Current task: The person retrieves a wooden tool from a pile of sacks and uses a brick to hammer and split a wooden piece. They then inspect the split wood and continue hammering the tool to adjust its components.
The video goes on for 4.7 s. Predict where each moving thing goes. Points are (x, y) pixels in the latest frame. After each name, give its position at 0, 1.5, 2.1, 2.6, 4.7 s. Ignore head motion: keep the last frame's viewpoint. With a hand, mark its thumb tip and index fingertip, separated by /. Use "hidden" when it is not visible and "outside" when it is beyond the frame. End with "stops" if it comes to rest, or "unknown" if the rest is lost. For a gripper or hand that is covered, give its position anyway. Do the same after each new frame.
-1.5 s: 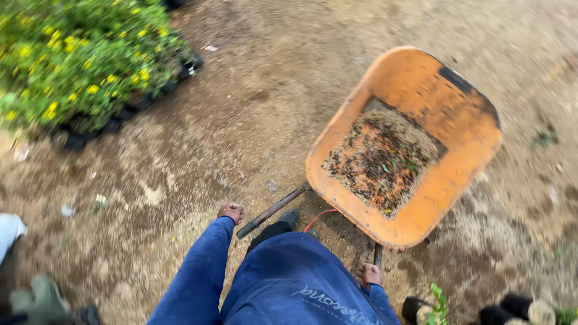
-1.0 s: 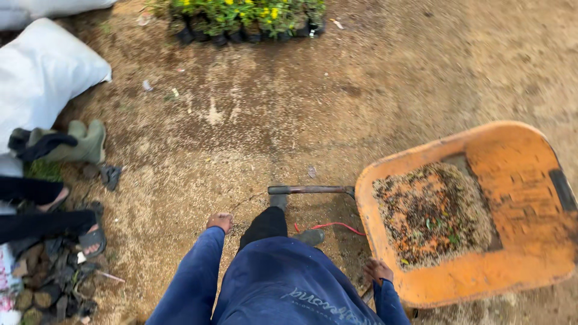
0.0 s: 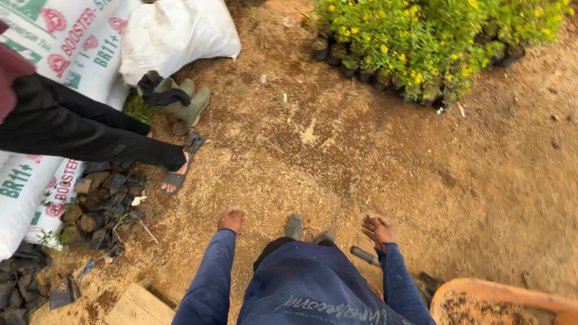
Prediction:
left hand: (249, 199)/(249, 201) (471, 84)/(465, 84) outside outside outside
right hand: (366, 204)/(362, 204) (534, 130)/(523, 129) outside outside outside

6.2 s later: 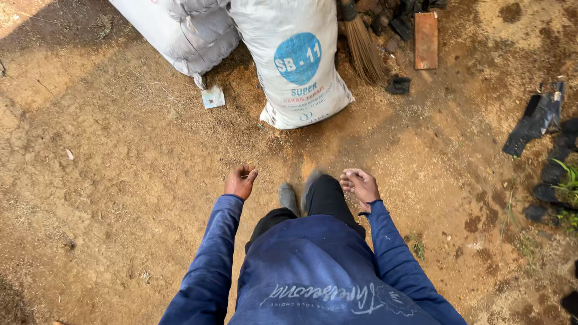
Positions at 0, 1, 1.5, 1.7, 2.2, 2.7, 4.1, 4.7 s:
left hand: (262, 163)/(258, 161) (221, 19)/(221, 24) outside outside outside outside outside outside
right hand: (342, 162)/(337, 161) outside outside outside outside outside outside outside

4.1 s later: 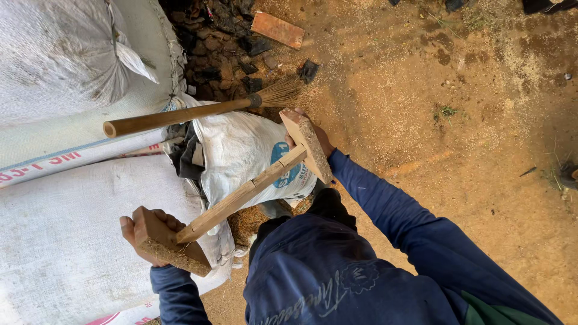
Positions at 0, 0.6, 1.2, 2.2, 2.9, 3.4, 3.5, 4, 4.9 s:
wooden tool with square end plates: (239, 195) (240, 206) (247, 196) (264, 179) (272, 154) (275, 143) (273, 145) (261, 165) (259, 172)
left hand: (118, 224)/(149, 217) (130, 209)/(159, 214) (115, 208)/(154, 205) (134, 182)/(157, 175) (161, 141)/(203, 145) (152, 139)/(186, 141) (148, 147)/(174, 143) (112, 184)/(157, 179) (115, 177)/(150, 173)
right hand: (306, 105)/(287, 133) (318, 107)/(295, 143) (346, 88)/(318, 132) (340, 70)/(326, 112) (360, 87)/(316, 94) (390, 97)/(353, 58) (379, 86)/(342, 64) (366, 93)/(325, 74) (367, 100)/(332, 94)

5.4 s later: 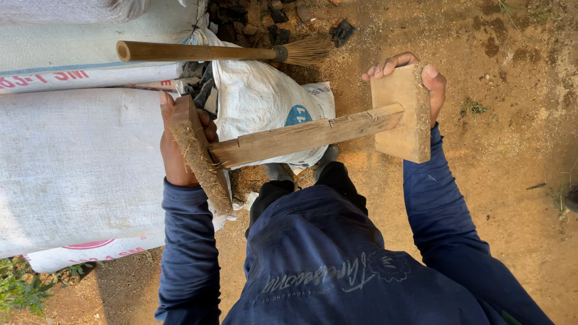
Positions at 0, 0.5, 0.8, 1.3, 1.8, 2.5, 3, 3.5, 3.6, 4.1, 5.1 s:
wooden tool with square end plates: (303, 136) (405, 111) (478, 90) (532, 75) (541, 37) outside outside outside (426, 0) (418, 8) outside
flat reddish wooden board: outside outside outside outside outside outside outside outside outside outside (371, 2)
left hand: (155, 101)/(197, 118) (276, 86)/(299, 92) (349, 70)/(369, 76) (480, 30)/(482, 33) (522, 11)/(505, 17) outside outside (425, 4)/outside (419, 15)/(419, 6) outside outside
right hand: (438, 68)/(395, 72) (550, 69)/(503, 66) outside/(555, 53) outside/(530, 70) (546, 67)/(524, 60) outside outside outside (410, 4)/outside (407, 30)/(412, 20) (421, 25)/(427, 13)

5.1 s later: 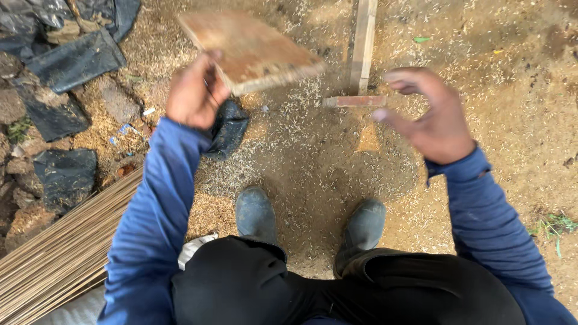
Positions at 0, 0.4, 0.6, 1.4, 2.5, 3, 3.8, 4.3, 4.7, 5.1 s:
flat reddish wooden board: (248, 52) (305, 99) (304, 95) (308, 104) (312, 101) (272, 120) (283, 127) (299, 120) (320, 132) (329, 141)
left hand: (219, 44)/(227, 48) (247, 91)/(257, 106) (252, 105)/(240, 75) (319, 112)/(276, 47) (308, 98)/(262, 41) (276, 123)/(242, 58) (290, 129)/(268, 70) (307, 115)/(280, 60) (289, 104)/(292, 67) (306, 108)/(313, 92)
right hand: (376, 112)/(388, 78) (335, 110)/(335, 90) (328, 96)/(329, 73) (338, 119)/(345, 94) (345, 122)/(353, 92) (301, 177)/(299, 148) (311, 175)/(311, 166) (326, 159)/(325, 156) (346, 139)/(344, 137) (357, 141)/(352, 132)

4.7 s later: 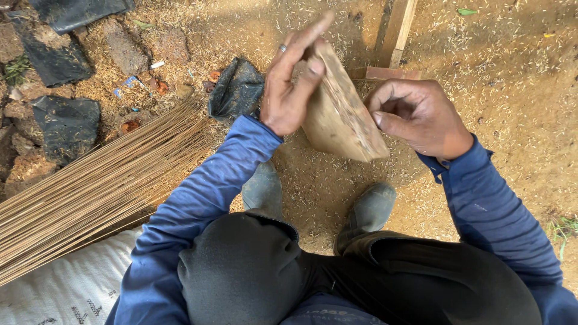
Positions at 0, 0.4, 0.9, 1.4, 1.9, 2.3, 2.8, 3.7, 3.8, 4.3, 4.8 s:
flat reddish wooden board: (343, 107) (353, 117) (347, 104) (345, 102) (343, 101) stops
left hand: (316, 69)/(324, 26) (335, 76)/(344, 58) (315, 76)/(316, 66) (305, 74)/(303, 70) (301, 72)/(301, 67) (293, 68)/(292, 66) (294, 67)/(292, 65) (294, 66)/(291, 66) (294, 66)/(292, 66) (295, 69)/(292, 69) (302, 77)/(302, 70)
right hand: (373, 117)/(370, 115) (386, 121)/(381, 109) (386, 118)/(387, 94) (397, 111)/(391, 92) (400, 108)/(391, 92) (401, 103)/(392, 87) stops

